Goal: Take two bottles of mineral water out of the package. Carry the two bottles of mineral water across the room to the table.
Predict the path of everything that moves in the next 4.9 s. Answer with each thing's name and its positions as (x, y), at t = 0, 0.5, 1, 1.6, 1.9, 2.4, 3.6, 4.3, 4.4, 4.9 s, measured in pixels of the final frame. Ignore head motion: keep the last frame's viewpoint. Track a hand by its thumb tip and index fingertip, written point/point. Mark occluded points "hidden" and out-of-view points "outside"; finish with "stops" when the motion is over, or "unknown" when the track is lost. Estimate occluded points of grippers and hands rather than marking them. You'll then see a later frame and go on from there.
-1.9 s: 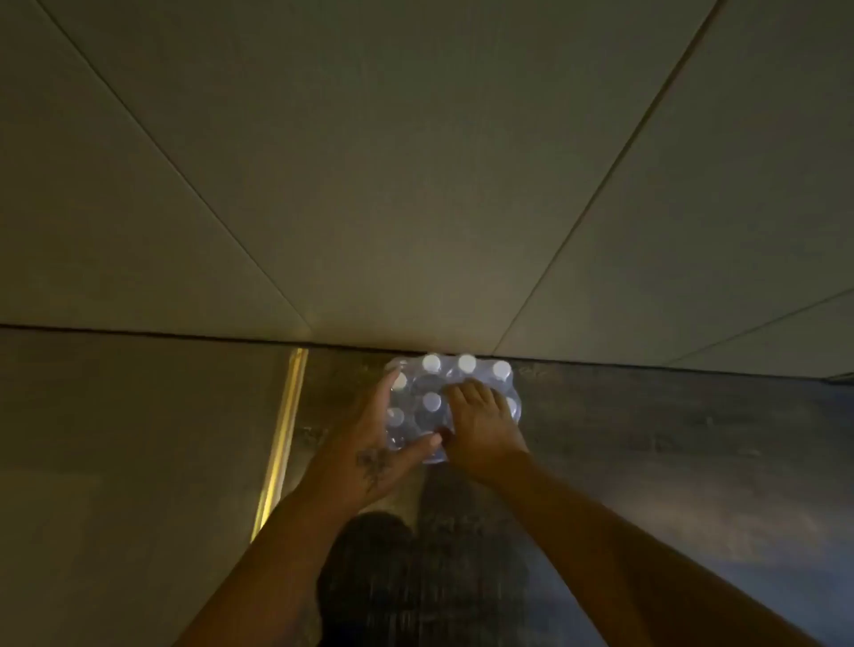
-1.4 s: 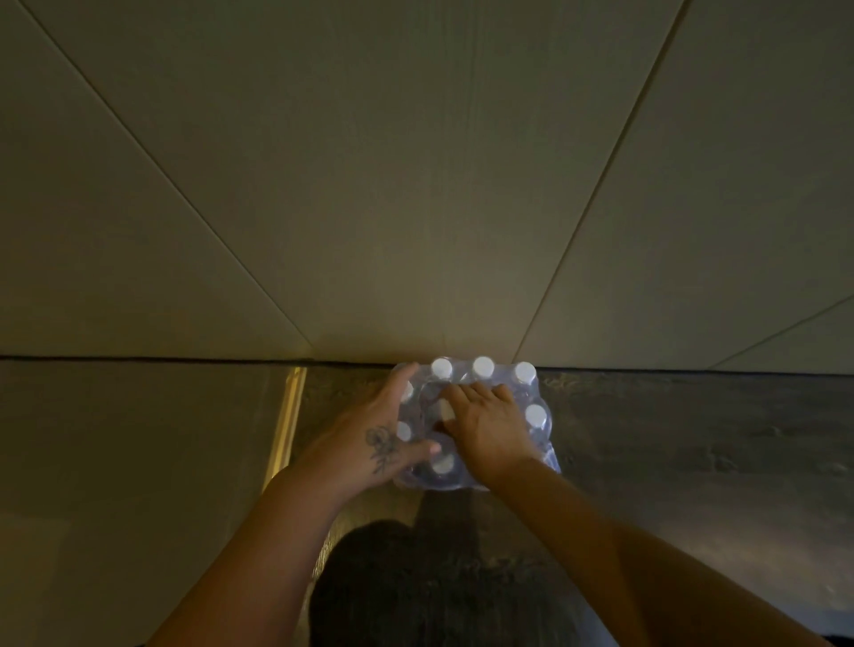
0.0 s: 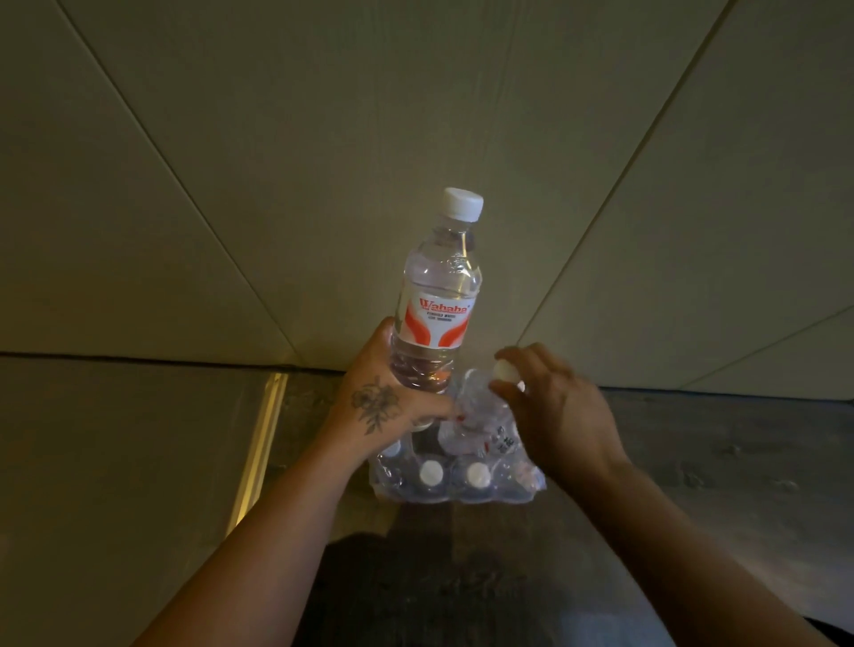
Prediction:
clear water bottle with red and white label: (436, 313) (459, 310) (478, 315) (471, 323) (463, 341) hidden hidden hidden hidden hidden
clear water bottle with red and white label: (480, 403) (510, 357) (524, 341) (517, 359) (558, 377) hidden hidden hidden hidden hidden
left hand: (466, 410)/(425, 339) (479, 418)/(462, 374) (500, 423)/(476, 345) (503, 431)/(468, 356) (507, 464)/(469, 394) unknown
right hand: (495, 388)/(496, 360) (528, 322)/(525, 290) (497, 372)/(548, 283) (485, 382)/(504, 341) (542, 417)/(541, 375) unknown

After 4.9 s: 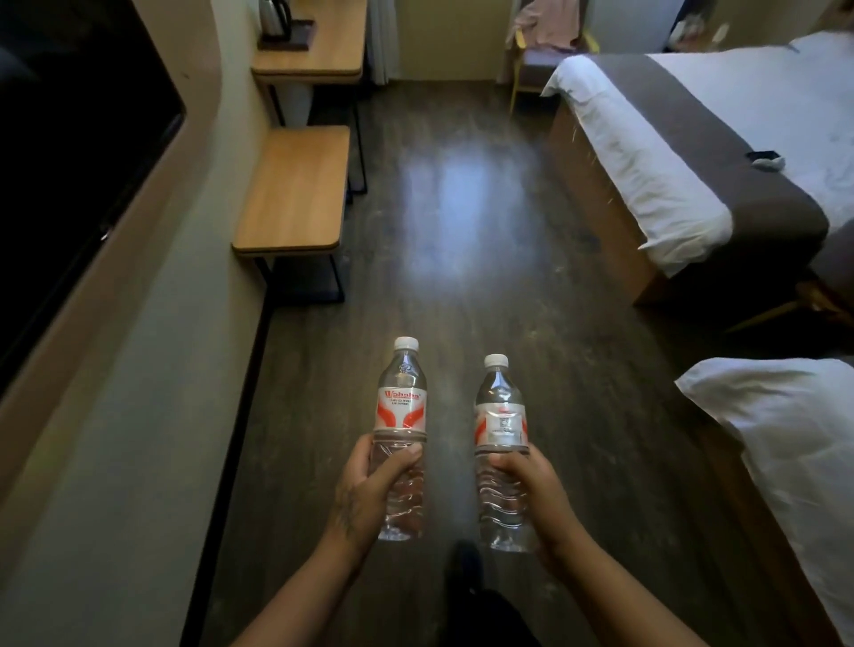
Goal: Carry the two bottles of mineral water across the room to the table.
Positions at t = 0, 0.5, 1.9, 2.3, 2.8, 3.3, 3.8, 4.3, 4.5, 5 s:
clear water bottle with red and white label: (400, 438) (405, 218) (398, 25) (390, 6) outside outside outside outside stops
clear water bottle with red and white label: (502, 452) (477, 228) (440, 32) (425, 8) outside outside outside outside outside outside
left hand: (422, 451)/(404, 438) (416, 218)/(407, 229) (405, 19)/(400, 37) outside/(391, 16) outside outside outside outside outside outside
right hand: (493, 460)/(488, 445) (471, 224)/(469, 237) (436, 27)/(436, 39) (420, 2)/(422, 18) outside/(416, 0) outside outside outside outside outside

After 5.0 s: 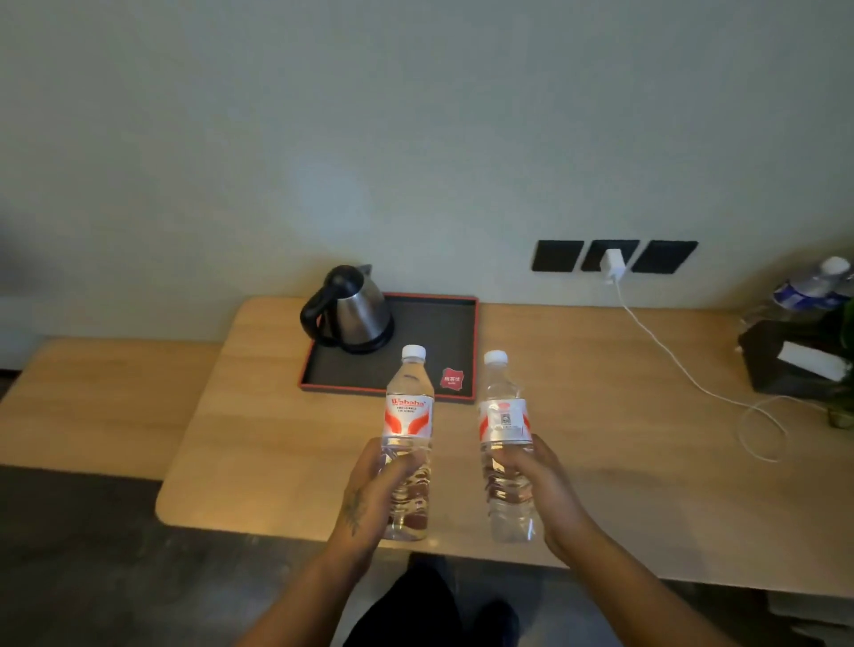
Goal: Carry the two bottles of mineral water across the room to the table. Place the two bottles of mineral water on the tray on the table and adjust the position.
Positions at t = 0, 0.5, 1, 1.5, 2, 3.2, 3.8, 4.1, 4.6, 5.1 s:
clear water bottle with red and white label: (408, 442) (393, 359) (419, 272) (434, 289) (432, 300) (422, 276) stops
clear water bottle with red and white label: (504, 444) (473, 371) (465, 272) (467, 292) (464, 298) (454, 284) stops
left hand: (421, 454)/(415, 441) (400, 368)/(400, 363) (427, 299)/(419, 270) (443, 307)/(430, 283) (441, 319)/(430, 294) (429, 257)/(428, 252) (417, 262)/(434, 254) (424, 260)/(420, 254) stops
right hand: (495, 457)/(496, 440) (462, 383)/(466, 370) (453, 295)/(464, 265) (459, 309)/(467, 282) (454, 315)/(464, 284) (460, 262)/(457, 254) (460, 262)/(457, 253) (461, 262)/(458, 254) (465, 267)/(467, 258) (461, 268)/(451, 253)

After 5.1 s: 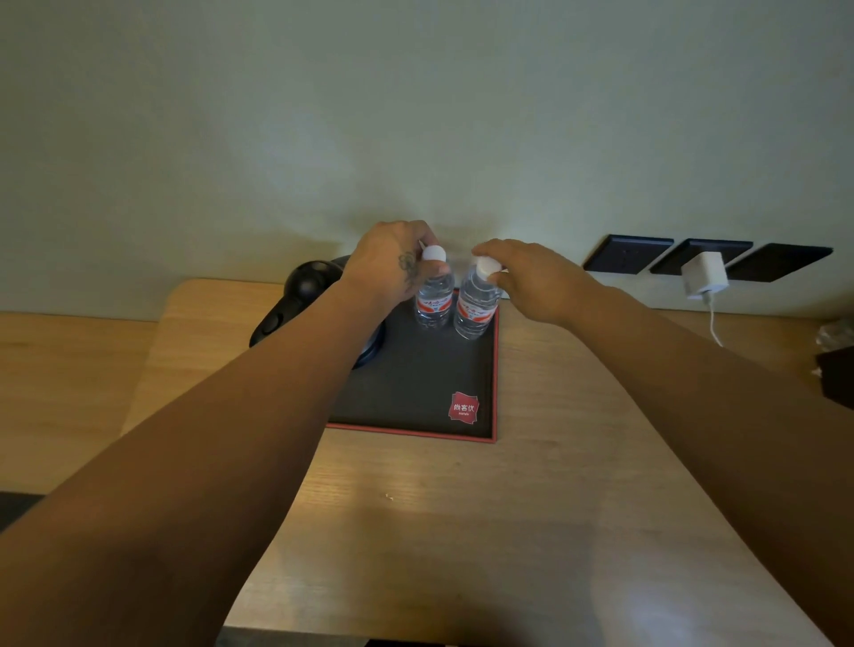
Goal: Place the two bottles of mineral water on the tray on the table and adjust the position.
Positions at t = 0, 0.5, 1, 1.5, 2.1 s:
clear water bottle with red and white label: (434, 292) (435, 291) (438, 292) (450, 289) (450, 283)
clear water bottle with red and white label: (476, 302) (480, 300) (485, 297) (489, 293) (489, 287)
left hand: (445, 266)/(430, 251) (445, 264)/(434, 250) (454, 275)/(442, 251) (455, 272)/(454, 249) (456, 270)/(453, 246)
right hand: (495, 278)/(480, 250) (482, 274)/(492, 257) (493, 271)/(500, 253) stops

